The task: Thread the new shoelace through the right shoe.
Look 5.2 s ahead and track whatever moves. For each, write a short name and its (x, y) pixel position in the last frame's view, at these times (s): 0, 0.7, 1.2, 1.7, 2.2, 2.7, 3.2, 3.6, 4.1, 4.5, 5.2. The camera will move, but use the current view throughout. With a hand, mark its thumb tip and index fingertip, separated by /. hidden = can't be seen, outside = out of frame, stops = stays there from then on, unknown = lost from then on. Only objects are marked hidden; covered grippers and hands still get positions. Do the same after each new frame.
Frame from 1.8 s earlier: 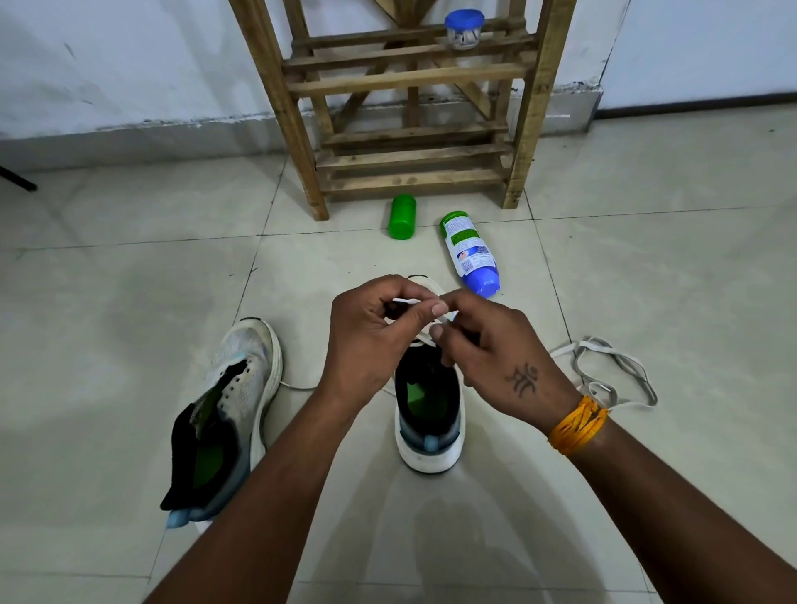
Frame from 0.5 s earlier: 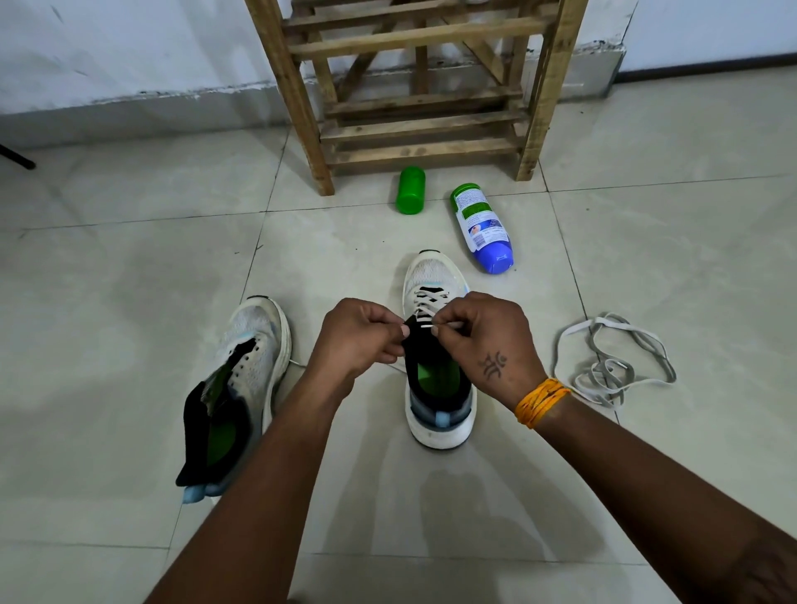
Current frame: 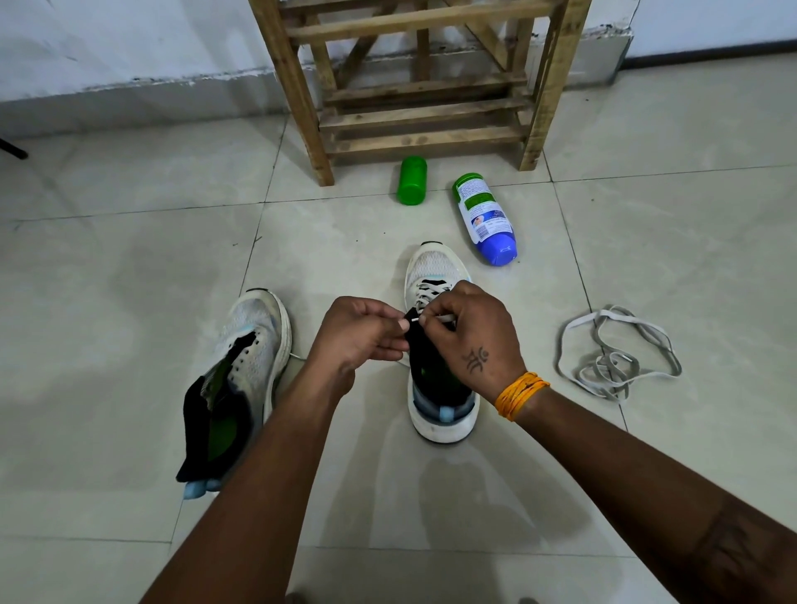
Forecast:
white shoelace: (427, 300) (432, 302) (434, 304) (438, 299) (442, 298) (440, 298) (442, 297) (442, 296) (436, 298) (431, 294) (415, 289)
left hand: (403, 327)/(401, 324) (409, 330)/(415, 327) (392, 326)/(403, 326) (370, 337)/(373, 335) (405, 331)/(406, 325) (372, 340)/(364, 336) (387, 338)/(385, 335) (425, 297)/(420, 324) (414, 305)/(414, 315) (400, 252)/(394, 275) (414, 223)/(414, 264)
right hand: (425, 317)/(424, 319) (430, 324)/(431, 338) (445, 338)/(461, 323) (480, 334)/(495, 335) (477, 330)/(494, 335) (479, 331)/(496, 336) (480, 332)/(497, 336) (480, 332)/(496, 336) (481, 333)/(497, 337) (467, 328)/(486, 328) (426, 257)/(423, 249)

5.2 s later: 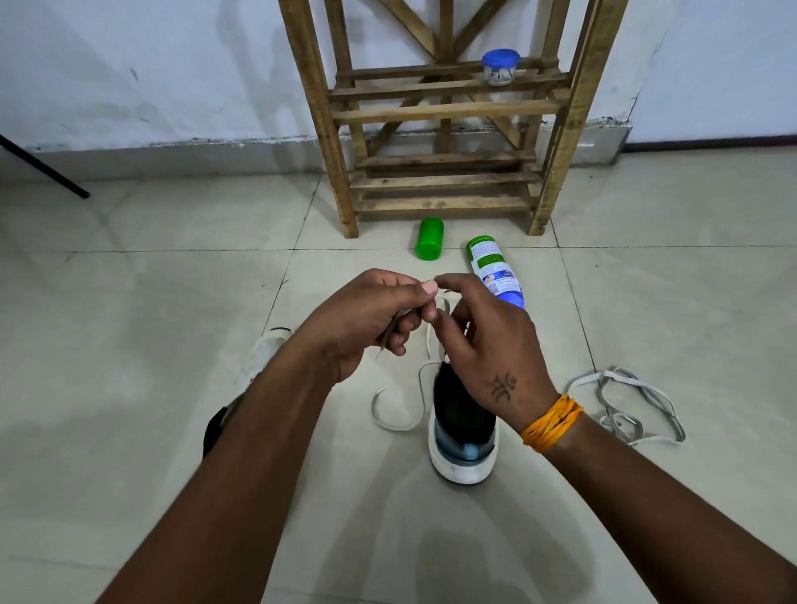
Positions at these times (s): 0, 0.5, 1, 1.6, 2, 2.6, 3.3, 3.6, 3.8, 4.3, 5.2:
white sneaker with black collar: (460, 391) (460, 391) (460, 391) (460, 391) (470, 388) (467, 388) (466, 389) (461, 391) (459, 394) (455, 387) (463, 372)
white shoelace: (431, 340) (446, 358) (442, 355) (452, 349) (458, 339) (458, 338) (463, 335) (445, 340) (442, 342) (450, 335) (462, 342)
left hand: (433, 283)/(432, 318) (419, 318)/(444, 313) (424, 329)/(433, 331) (422, 349)/(419, 348) (467, 366)/(464, 375) (471, 369)/(474, 375) (470, 368)/(467, 378) (465, 376)/(470, 376) (462, 379)/(466, 378) (463, 362)/(469, 371) (408, 387)/(415, 372)
right hand: (442, 313)/(439, 305) (459, 340)/(461, 353) (466, 363)/(459, 352) (475, 376)/(487, 365) (489, 368)/(486, 372) (490, 373)/(481, 371) (494, 374)/(484, 366) (486, 374)/(477, 365) (481, 376)/(472, 369) (490, 369)/(480, 368) (524, 365)/(518, 372)

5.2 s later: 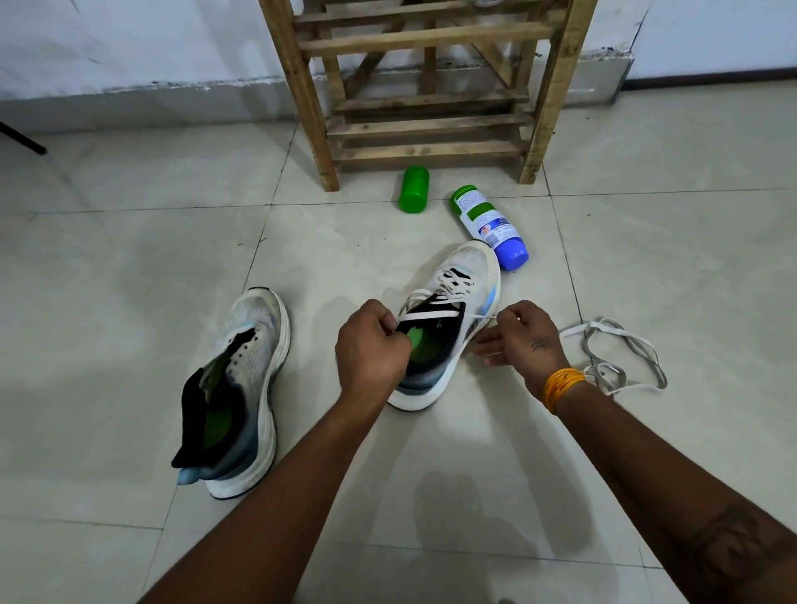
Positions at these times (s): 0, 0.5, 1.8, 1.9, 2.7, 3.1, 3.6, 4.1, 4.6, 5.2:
white sneaker with black collar: (442, 325) (439, 330) (438, 337) (431, 347) stops
white shoelace: (445, 296) (441, 297) (433, 299) (432, 299) (430, 302) (422, 301) (430, 280) (431, 266) (437, 302) (425, 301)
left hand: (388, 343)/(394, 328) (419, 337)/(401, 338) (412, 317)/(403, 346) (396, 303)/(403, 346) (392, 300)/(391, 295) (436, 227)/(442, 242) (420, 262)/(430, 261) (431, 279)/(414, 284) (423, 285)/(429, 273) (418, 280)/(420, 285)
right hand: (507, 318)/(502, 325) (471, 324)/(475, 324) (473, 319)/(466, 301) (471, 321)/(462, 310) (479, 301)/(482, 290) (407, 280)/(421, 289) (436, 240)/(442, 258) (441, 231)/(430, 246) (435, 263)/(441, 282) (425, 288)/(441, 304)

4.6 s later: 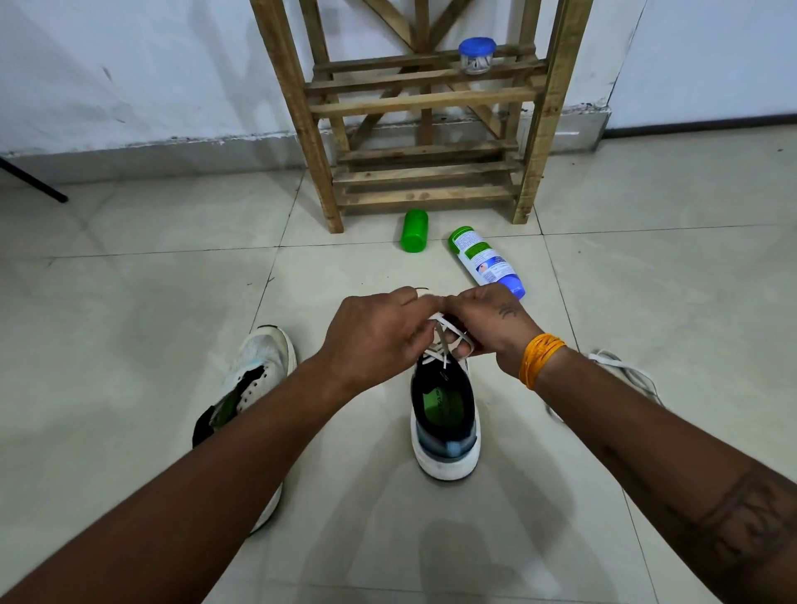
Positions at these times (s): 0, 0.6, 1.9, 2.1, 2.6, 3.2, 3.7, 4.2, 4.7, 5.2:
white shoelace: (441, 338) (430, 337) (434, 348) (435, 348) (432, 354) (434, 350) (433, 348) (434, 331) (435, 318) (436, 302)
left hand: (427, 322)/(433, 310) (423, 317)/(425, 322) (410, 366)/(413, 353) (413, 363)/(420, 353) (384, 374)/(381, 380) (420, 356)/(409, 381) (380, 316)/(389, 316) (385, 232)/(407, 245) (417, 187)/(436, 189) (443, 168)/(435, 167)
right hand: (438, 301)/(444, 318) (429, 325)/(445, 340) (461, 354)/(465, 356) (460, 357)/(460, 352) (487, 361)/(485, 364) (459, 360)/(470, 382) (487, 319)/(480, 315) (488, 234)/(467, 238) (484, 188)/(464, 196) (461, 167)/(456, 172)

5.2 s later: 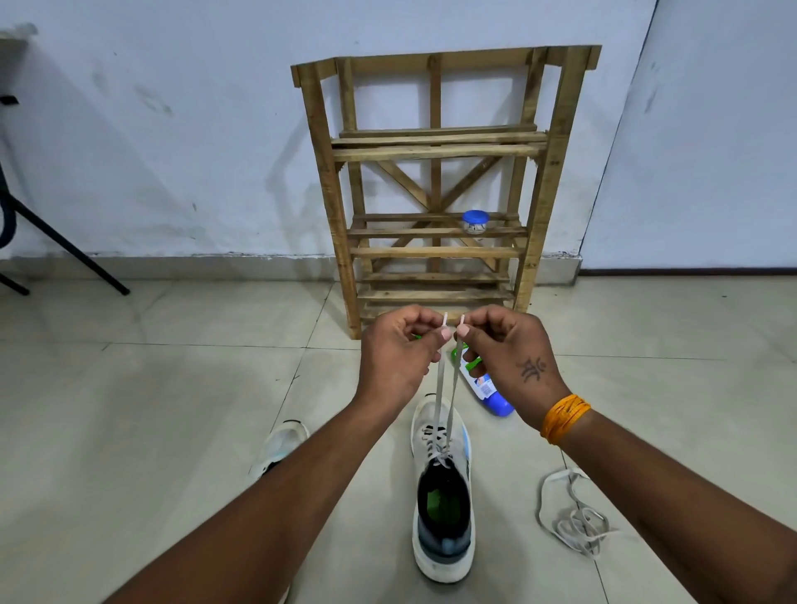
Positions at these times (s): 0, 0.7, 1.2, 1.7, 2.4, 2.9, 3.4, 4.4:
white shoelace: (442, 417) (439, 444) stops
left hand: (449, 327)/(444, 326) (416, 362)/(416, 366) (395, 466)/(402, 470) (428, 447)/(417, 461) (416, 395)/(414, 419) (406, 442)/(399, 448) (435, 439)/(435, 437) (437, 447)/(436, 444)
right hand: (461, 327)/(458, 329) (477, 363)/(475, 367) (489, 462)/(477, 444) (467, 477)/(472, 496) (471, 428)/(473, 427) (471, 435)/(459, 434) (446, 441)/(443, 443) (455, 447)/(448, 438)

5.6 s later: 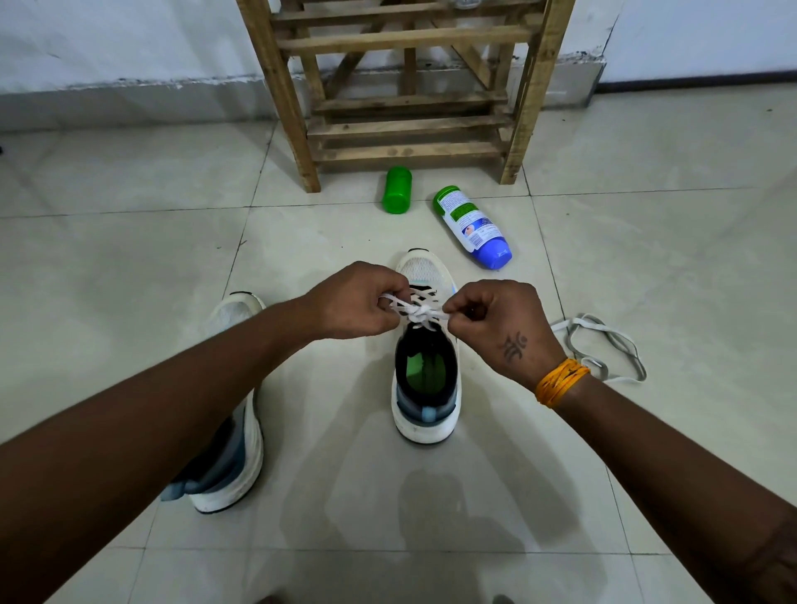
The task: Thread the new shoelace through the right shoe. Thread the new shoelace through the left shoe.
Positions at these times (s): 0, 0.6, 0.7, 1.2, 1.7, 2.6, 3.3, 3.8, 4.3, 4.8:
white shoelace: (599, 347) (599, 347) (599, 347) (599, 347) (599, 347) (571, 359) (423, 179) (280, 218) (289, 347) (285, 325)
left hand: (393, 316)/(405, 315) (390, 317)/(393, 321) (385, 303)/(393, 298) (417, 340)/(405, 321) (435, 304)/(427, 292) (548, 379)/(548, 378) (391, 209)/(404, 195) (252, 226)/(257, 233) (256, 305)/(263, 316) (255, 282)/(242, 304)
right hand: (455, 320)/(447, 314) (473, 340)/(469, 339) (473, 332)/(470, 327) (434, 325)/(422, 314) (487, 324)/(487, 316) (570, 384)/(572, 382) (419, 206)/(432, 204) (286, 233)/(291, 227) (299, 317)/(315, 293) (313, 308)/(314, 287)

